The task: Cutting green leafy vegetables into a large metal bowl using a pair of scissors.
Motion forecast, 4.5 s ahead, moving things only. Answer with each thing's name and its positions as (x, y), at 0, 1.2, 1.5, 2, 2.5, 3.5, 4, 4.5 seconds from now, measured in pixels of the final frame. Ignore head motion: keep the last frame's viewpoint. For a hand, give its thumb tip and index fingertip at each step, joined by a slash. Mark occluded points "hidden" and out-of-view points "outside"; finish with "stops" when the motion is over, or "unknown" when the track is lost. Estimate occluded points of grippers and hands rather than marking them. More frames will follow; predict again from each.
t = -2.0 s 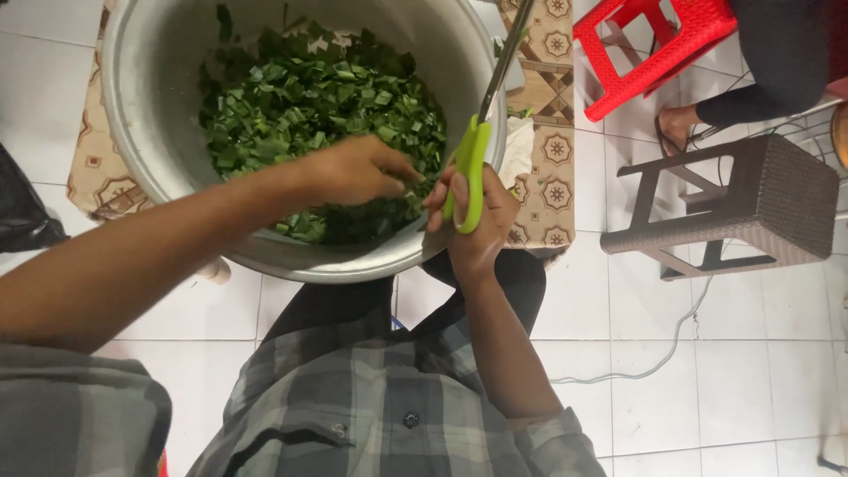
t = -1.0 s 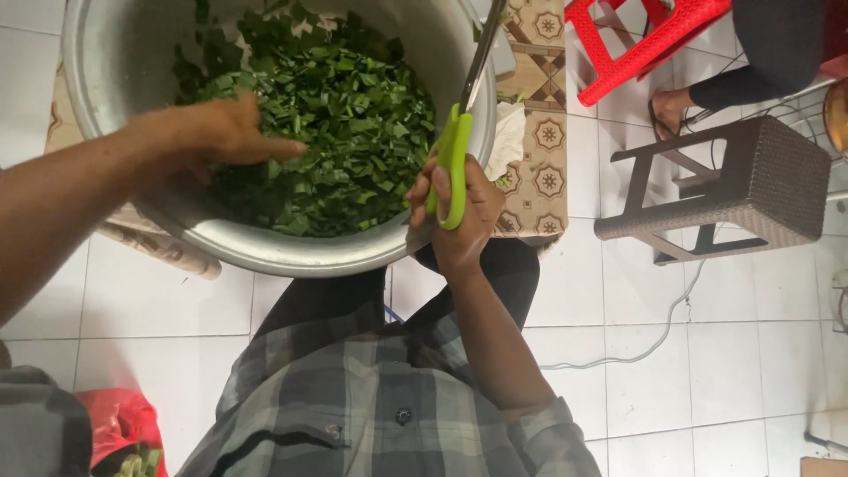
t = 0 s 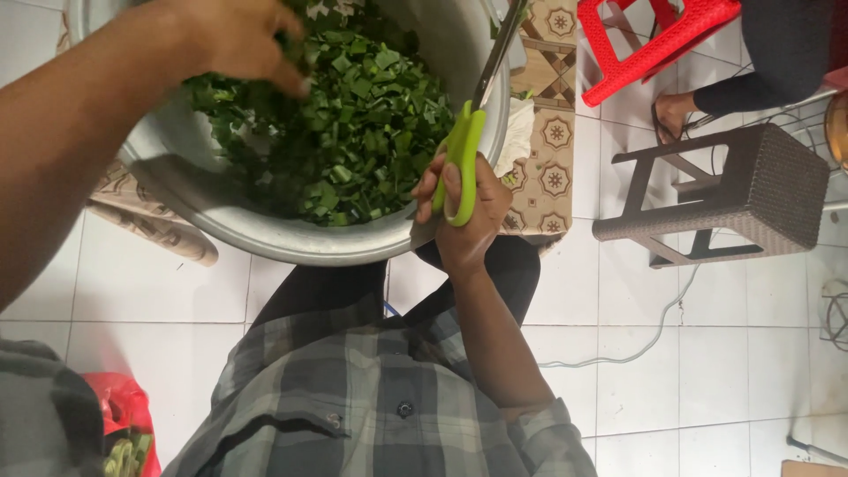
green-handled scissors: (473, 111) (464, 109) (422, 101) (381, 96) (377, 96) (370, 85) stops
handful of green leaves: hidden (367, 79) (348, 20) (334, 30) (326, 48) (321, 34) stops
left hand: (311, 91)/(300, 26) (361, 78)/(350, 79) (344, 10)/(316, 23) (347, 25)/(341, 41) (343, 34)/(340, 32) (336, 11)/(333, 12) (331, 19)/(320, 11) (341, 35)/(330, 25)
right hand: (447, 167)/(429, 167) (438, 167)/(423, 168) (410, 160)/(412, 177) (379, 145)/(394, 172) (373, 151)/(390, 178) (363, 132)/(377, 163) (363, 146)/(383, 168) (359, 137)/(376, 165)

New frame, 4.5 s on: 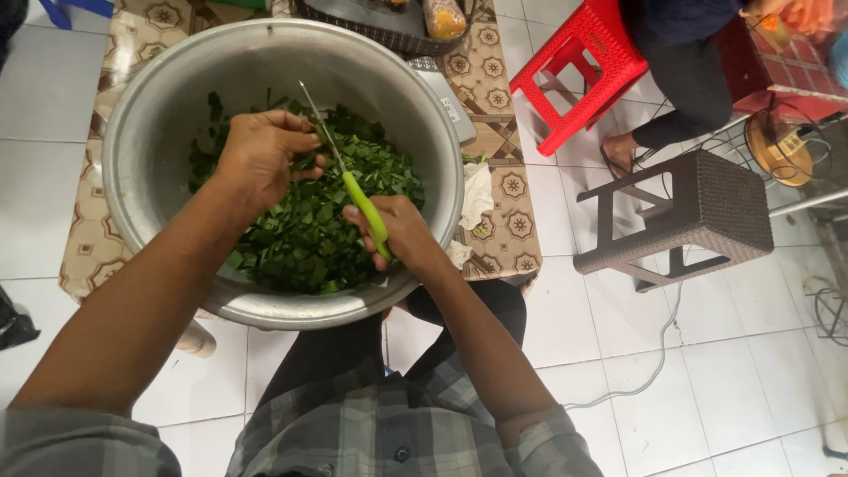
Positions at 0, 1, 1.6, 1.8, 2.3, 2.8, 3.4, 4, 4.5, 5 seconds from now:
green-handled scissors: (347, 175) (341, 173) (342, 180) (344, 179) (382, 158) (403, 167) (402, 166) (415, 164) (402, 171) (395, 172)
handful of green leaves: hidden hidden hidden hidden hidden hidden hidden hidden (359, 169) (332, 120)
left hand: (319, 137)/(310, 132) (312, 127)/(302, 121) (306, 130)/(293, 128) (310, 130)/(298, 129) (297, 147)/(304, 136) (360, 237)/(383, 195) (304, 156)/(319, 141) (342, 266)/(360, 228) (346, 183)/(362, 164) (336, 123)/(325, 121)
right hand: (343, 215)/(360, 235) (336, 206)/(354, 233) (345, 222)/(367, 238) (347, 225)/(365, 240) (371, 205)/(383, 225) (390, 214)/(397, 229) (388, 214)/(393, 227) (399, 210)/(402, 218) (387, 219)/(397, 237) (386, 216)/(392, 235)

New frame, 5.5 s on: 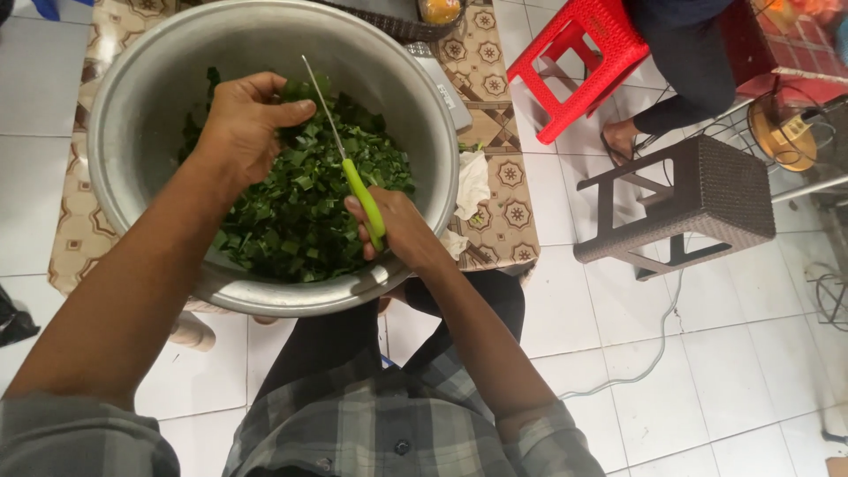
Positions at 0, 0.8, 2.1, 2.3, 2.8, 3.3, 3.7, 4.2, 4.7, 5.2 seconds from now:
handful of green leaves: (297, 103) (297, 122) (289, 116) (289, 119) (296, 124) (298, 127) (300, 127) (293, 123) (288, 119) (284, 120)
left hand: (314, 108)/(294, 97) (325, 127)/(310, 116) (312, 112)/(299, 107) (310, 111)/(293, 107) (319, 117)/(301, 115) (320, 116)/(304, 111) (322, 119)/(308, 113) (300, 103)/(295, 94) (300, 113)/(285, 92) (304, 115)/(285, 107)

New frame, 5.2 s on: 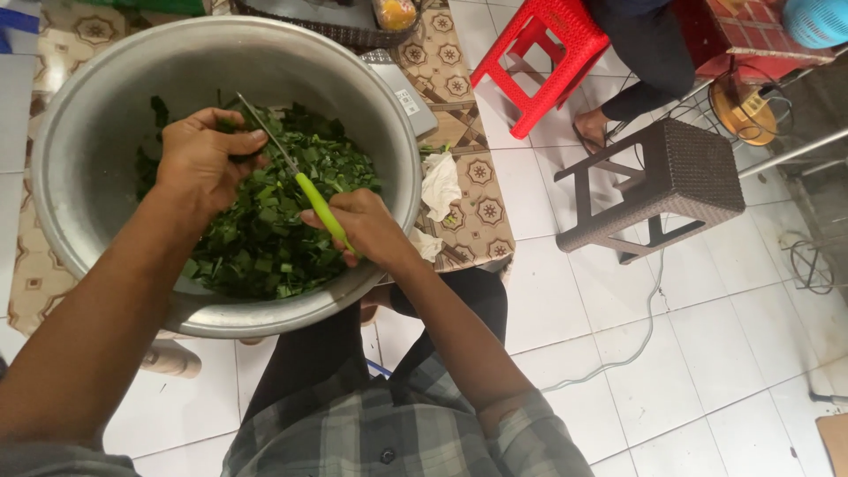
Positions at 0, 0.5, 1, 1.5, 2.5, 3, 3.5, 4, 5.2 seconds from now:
handful of green leaves: (244, 138) (242, 141) (258, 149) hidden hidden hidden hidden hidden hidden
handful of green leaves: hidden hidden hidden (267, 171) (266, 122) (257, 136) (264, 135) (253, 129) (256, 135)
left hand: (264, 131)/(243, 124) (265, 131)/(243, 128) (277, 143)/(251, 135) (256, 189)/(264, 163) (282, 137)/(266, 116) (266, 131)/(247, 117) (278, 134)/(262, 123) (260, 120)/(249, 112) (265, 123)/(252, 118)
right hand: (301, 218)/(325, 234) (314, 219)/(332, 235) (313, 216)/(337, 234) (315, 205)/(341, 230) (312, 202)/(334, 231) (313, 222)/(333, 235) (314, 212)/(335, 231) (302, 200)/(326, 230) (312, 209)/(331, 227)

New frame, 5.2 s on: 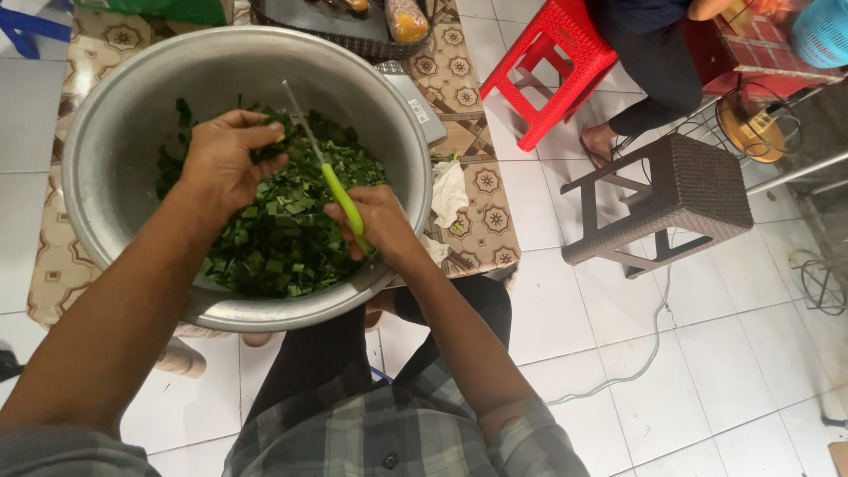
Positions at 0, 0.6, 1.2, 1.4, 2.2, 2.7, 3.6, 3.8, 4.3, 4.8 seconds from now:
green-handled scissors: (327, 167) (312, 174) (315, 175) (330, 162) (381, 154) (383, 156) (331, 179) (350, 164) (355, 162) (374, 155)
left hand: (282, 126)/(270, 122) (279, 136)/(267, 124) (277, 133)/(262, 127) (277, 141)/(265, 132) (330, 156)/(328, 142) (274, 209)/(291, 198) (273, 127)/(264, 116) (286, 155)/(277, 128) (282, 248)/(293, 233) (359, 269)/(353, 230)
right hand: (325, 210)/(342, 227) (306, 204)/(329, 230) (317, 213)/(345, 236) (330, 207)/(349, 225) (373, 206)/(376, 213) (377, 202)/(371, 219) (333, 213)/(349, 232) (349, 199)/(356, 224) (352, 198)/(357, 227) (374, 189)/(367, 212)

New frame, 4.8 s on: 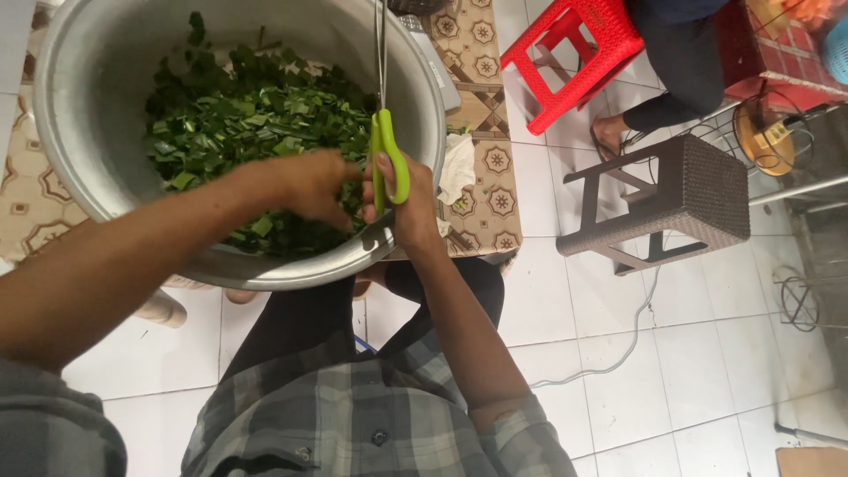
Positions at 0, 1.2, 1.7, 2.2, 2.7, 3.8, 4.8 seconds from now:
green-handled scissors: (382, 114) (365, 118) (352, 127) (327, 140) (329, 145) (331, 131) (301, 149)
handful of green leaves: hidden (288, 104) (284, 76) (269, 75) (271, 77) (261, 73) (232, 94)
left hand: (352, 236)/(350, 195) (286, 109)/(294, 99) (289, 94)/(275, 67) (288, 92)/(274, 68) (290, 98)/(277, 85) (273, 84)/(228, 92) (257, 98)/(252, 104)
right hand: (378, 152)/(368, 177) (359, 159)/(361, 184) (347, 165)/(360, 195) (329, 177)/(350, 198) (334, 194)/(348, 207) (332, 177)/(351, 197) (308, 192)/(339, 214)

